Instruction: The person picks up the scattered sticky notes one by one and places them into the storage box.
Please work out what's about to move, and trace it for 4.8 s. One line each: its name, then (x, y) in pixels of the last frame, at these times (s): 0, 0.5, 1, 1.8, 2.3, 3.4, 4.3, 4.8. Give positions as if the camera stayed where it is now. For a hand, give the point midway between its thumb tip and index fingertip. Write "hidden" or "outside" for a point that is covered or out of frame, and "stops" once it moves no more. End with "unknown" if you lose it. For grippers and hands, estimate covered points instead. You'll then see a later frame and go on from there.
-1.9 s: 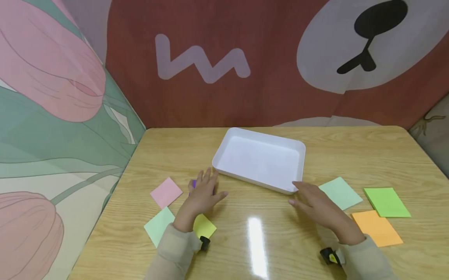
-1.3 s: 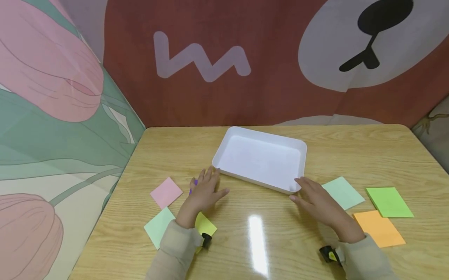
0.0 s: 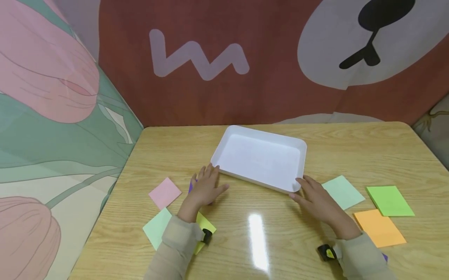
white plastic storage tray: (261, 158) (261, 158) (261, 158) (260, 159) (261, 162) (261, 166) (261, 173) (261, 177)
left hand: (225, 176) (225, 173) (225, 174) (224, 176) (224, 180) (219, 183) (216, 192) (215, 196)
right hand: (295, 186) (295, 186) (295, 188) (295, 191) (298, 195) (301, 198) (307, 202) (308, 204)

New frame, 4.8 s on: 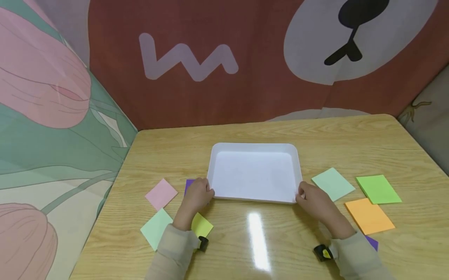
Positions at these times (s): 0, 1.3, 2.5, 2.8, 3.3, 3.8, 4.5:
white plastic storage tray: (255, 173) (257, 182) (260, 188) stops
left hand: (211, 194) (214, 209) (218, 218) (218, 218) (219, 218) (220, 212) (214, 200)
right hand: (301, 197) (311, 200) (316, 200) stops

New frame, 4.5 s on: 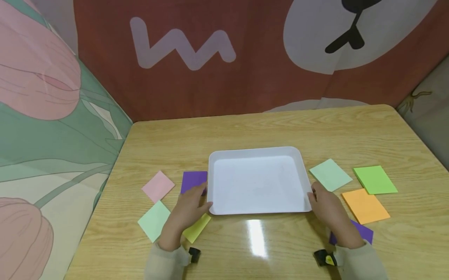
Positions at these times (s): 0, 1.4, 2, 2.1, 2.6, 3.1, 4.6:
left hand: (211, 193) (205, 187) (205, 185) (205, 185) (205, 182) (206, 181) (202, 179)

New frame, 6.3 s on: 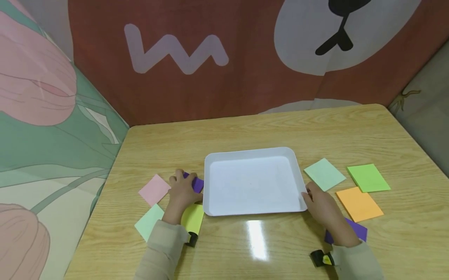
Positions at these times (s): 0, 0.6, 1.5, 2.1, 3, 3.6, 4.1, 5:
purple sticky note pad: (192, 184) (191, 183) (190, 180) (197, 179) (205, 180) (213, 182) (219, 182) (225, 184)
left hand: (202, 185) (201, 184) (196, 182) (203, 182) (211, 183) (218, 185) (223, 187) (230, 188)

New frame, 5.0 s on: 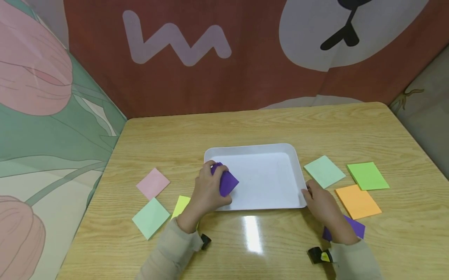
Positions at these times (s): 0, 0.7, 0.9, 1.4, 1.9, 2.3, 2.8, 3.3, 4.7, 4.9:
purple sticky note pad: (224, 180) (229, 183) (229, 184) (230, 186) (230, 187) (230, 188) (229, 189) (229, 190) stops
left hand: (229, 184) (234, 188) (234, 189) (235, 191) (236, 191) (236, 192) (237, 193) (237, 193) (231, 190) (229, 190)

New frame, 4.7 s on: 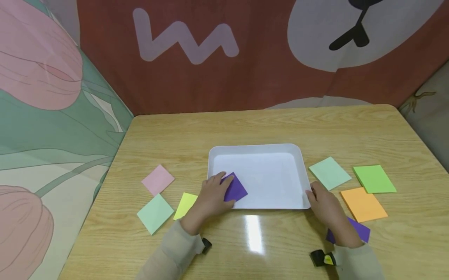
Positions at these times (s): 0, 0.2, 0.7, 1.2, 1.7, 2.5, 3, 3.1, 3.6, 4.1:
left hand: (235, 189) (233, 189) (226, 190) (221, 190) (218, 192) (213, 197) (211, 203) (211, 203) (209, 204) (206, 204)

